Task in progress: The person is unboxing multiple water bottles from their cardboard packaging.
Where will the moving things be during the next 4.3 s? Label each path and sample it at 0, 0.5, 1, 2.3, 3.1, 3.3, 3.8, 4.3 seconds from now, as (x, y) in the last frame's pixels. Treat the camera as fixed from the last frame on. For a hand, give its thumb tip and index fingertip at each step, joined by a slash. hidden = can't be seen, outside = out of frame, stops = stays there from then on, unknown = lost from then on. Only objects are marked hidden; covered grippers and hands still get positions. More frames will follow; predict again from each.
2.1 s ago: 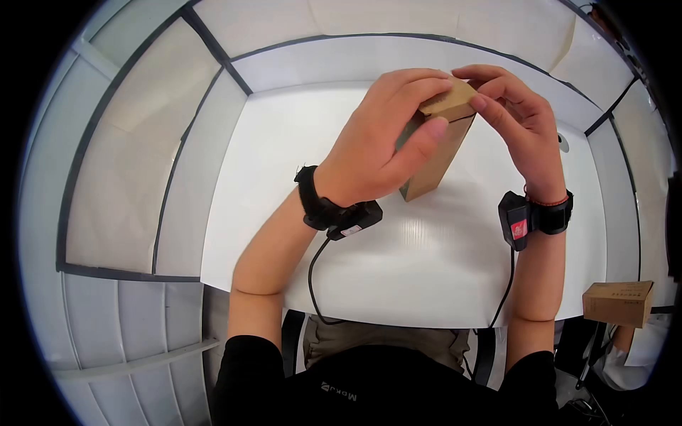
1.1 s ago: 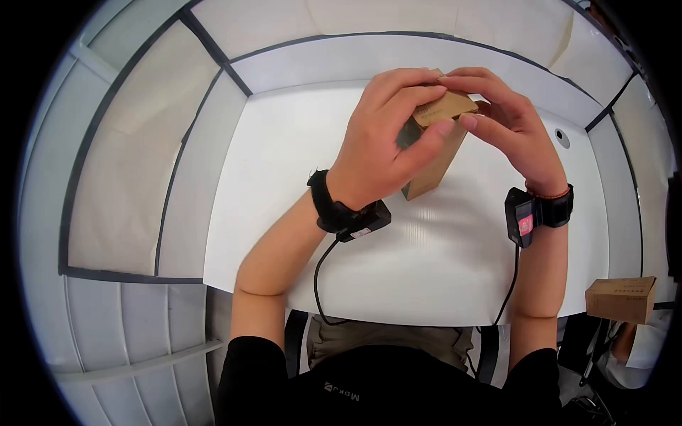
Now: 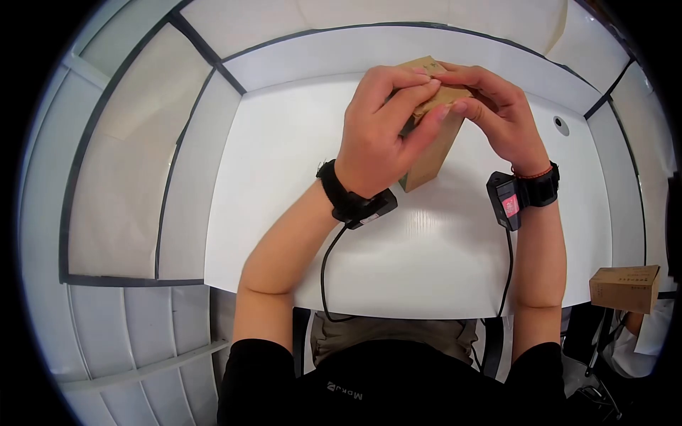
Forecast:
brown and green cardboard bottle box: (435, 136) (433, 137) (422, 120) (578, 233) (617, 289) (621, 281) (620, 264) (620, 258)
left hand: (440, 108)/(438, 87) (440, 114)/(434, 79) (429, 167)/(389, 97) (401, 159)/(406, 156) stops
right hand: (454, 101)/(438, 78) (455, 102)/(440, 72) (418, 180)/(414, 127) (526, 262)/(540, 241) (582, 299)/(600, 293) (588, 289)/(604, 284) (588, 264)/(609, 273) (609, 319)/(603, 314)

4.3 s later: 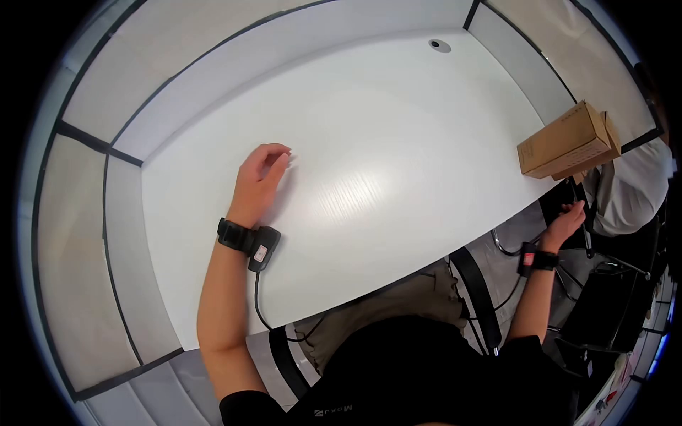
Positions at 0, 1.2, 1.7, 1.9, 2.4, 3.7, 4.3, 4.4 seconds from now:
brown and green cardboard bottle box: hidden hidden hidden hidden hidden (343, 182) (314, 161) (302, 154)
pink water bottle with gray lid: hidden hidden hidden (594, 184) (595, 186) (380, 158) (317, 142) (308, 127)
left hand: (284, 157)/(287, 152) (283, 158)/(287, 152) (284, 157)/(287, 152) (284, 158)/(287, 153) (283, 158)/(286, 152) (262, 142)/(272, 138) (251, 146)/(231, 132) (232, 144)/(217, 141)
right hand: (581, 202)/(573, 200) (590, 167)/(587, 156) (597, 171)/(589, 164) (604, 190)/(591, 182) (602, 201)/(601, 191) (430, 178)/(431, 147) (333, 166)/(334, 133) (323, 150)/(323, 126)

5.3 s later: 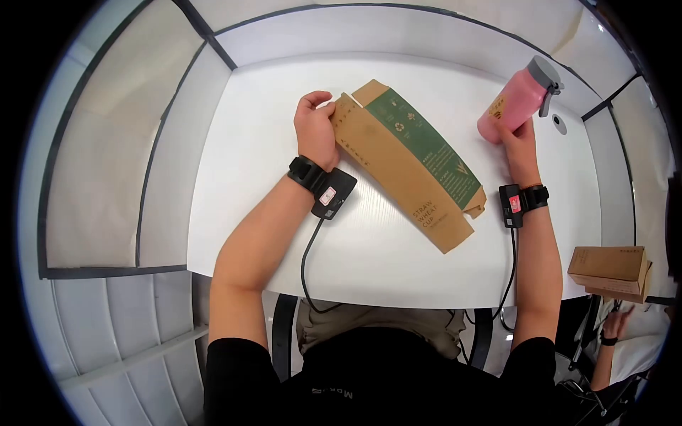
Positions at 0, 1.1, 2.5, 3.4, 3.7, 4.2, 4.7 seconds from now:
brown and green cardboard bottle box: (407, 163) (409, 152) (383, 88) (372, 100) (381, 101) (399, 108) (406, 115)
pink water bottle with gray lid: (519, 100) (518, 103) (491, 117) (476, 108) (474, 121) (467, 129) (457, 150)
left hand: (331, 104)/(328, 94) (415, 186)/(434, 112) (409, 115)/(417, 69) (407, 113)/(423, 76) (415, 119)/(435, 83) (424, 134)/(449, 96) (427, 144)/(459, 110)
right hand: (492, 118)/(507, 100) (521, 133)/(537, 119) (513, 139)/(523, 111) (516, 139)/(516, 100) (493, 144)/(504, 112) (487, 135)/(497, 110) (471, 144)/(464, 114)

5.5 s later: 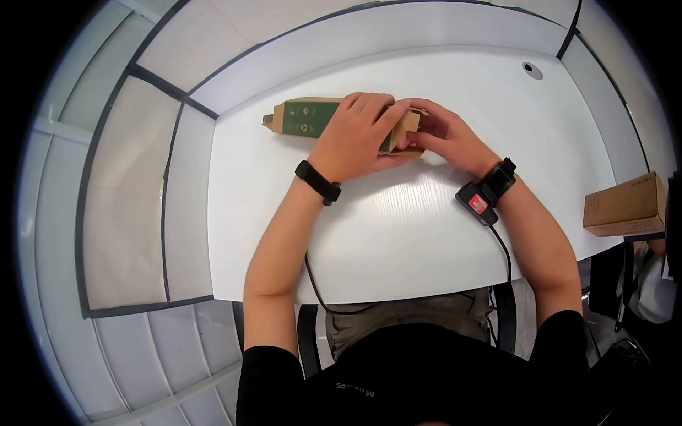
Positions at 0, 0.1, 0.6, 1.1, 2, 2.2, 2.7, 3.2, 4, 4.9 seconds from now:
left hand: (403, 151)/(410, 104) (405, 151)/(407, 104) (394, 138)/(406, 116) (406, 145)/(396, 131) (407, 149)/(398, 132) (410, 149)/(403, 131) (406, 148)/(411, 125) stops
right hand: (413, 138)/(398, 107) (413, 136)/(398, 106) (416, 138)/(392, 112) (411, 129)/(392, 113) (406, 134)/(395, 121) (406, 132)/(398, 123) (403, 132)/(401, 126) (403, 128)/(401, 123) stops

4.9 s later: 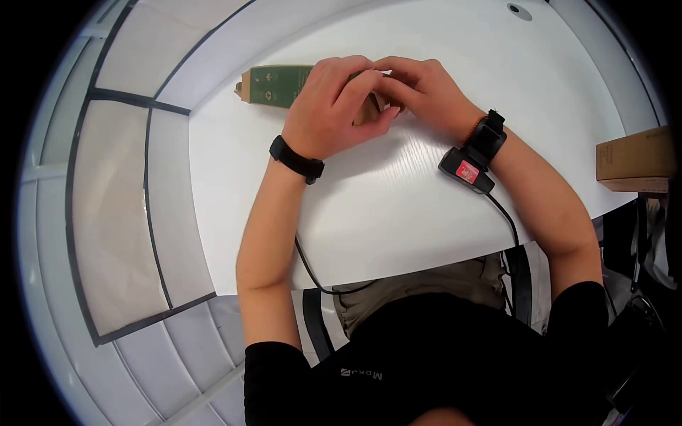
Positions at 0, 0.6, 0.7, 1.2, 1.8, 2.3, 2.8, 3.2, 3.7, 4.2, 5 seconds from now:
brown and green cardboard bottle box: (307, 88) (307, 88) (308, 88) (307, 89) (335, 89) (410, 7) (379, 26) (368, 31) (349, 58) (343, 61) (318, 65)
pink water bottle with gray lid: hidden hidden hidden hidden hidden outside outside outside (337, 15) (332, 21) hidden
left hand: (389, 106)/(383, 76) (380, 102)/(382, 72) (381, 101)/(383, 73) (377, 107)/(381, 76) (418, 153)/(420, 149) (383, 88)/(309, 23) (386, 102)/(359, 52) (378, 97)/(334, 37) (346, 69)/(294, 6) (349, 65)/(264, 1) (331, 67)/(259, 35)
right hand: (376, 80)/(370, 82) (373, 84)/(370, 76) (374, 84)/(371, 77) (378, 77)/(359, 76) (373, 83)/(359, 107) (384, 67)/(403, 18) (373, 96)/(371, 40) (386, 103)/(372, 59) (379, 118)/(361, 66) (373, 93)/(369, 33) outside

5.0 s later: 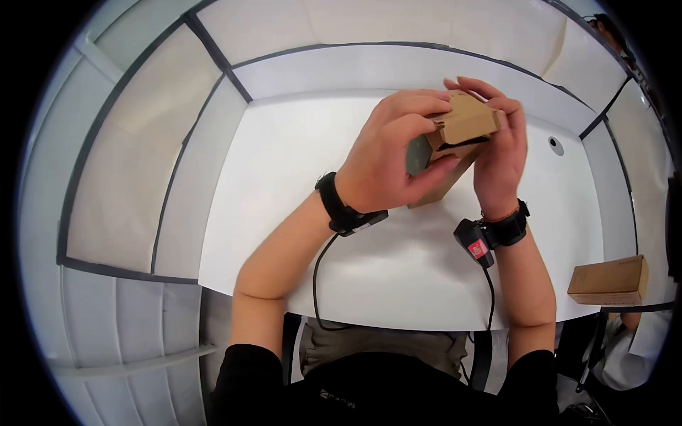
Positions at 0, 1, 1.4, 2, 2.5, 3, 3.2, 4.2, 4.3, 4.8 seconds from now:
brown and green cardboard bottle box: (445, 152) (439, 152) (436, 153) (421, 118) (430, 126) (433, 118) (419, 103) (405, 123) (406, 123) (401, 111)
left hand: (443, 154)/(439, 114) (442, 145)/(459, 120) (446, 149)/(455, 115) (425, 145)/(408, 112) (431, 163)/(416, 110) (423, 139)/(411, 110) (425, 143)/(413, 114) (387, 110)/(412, 116) (391, 112)/(417, 120) (402, 121)/(403, 116)
right hand: (488, 112)/(479, 96) (468, 125)/(453, 114) (471, 117)/(457, 86) (425, 148)/(436, 124) (452, 130)/(430, 127) (440, 139)/(440, 118) (415, 163)/(442, 111) (414, 163)/(427, 122) (415, 163)/(427, 123) (432, 145)/(428, 125)

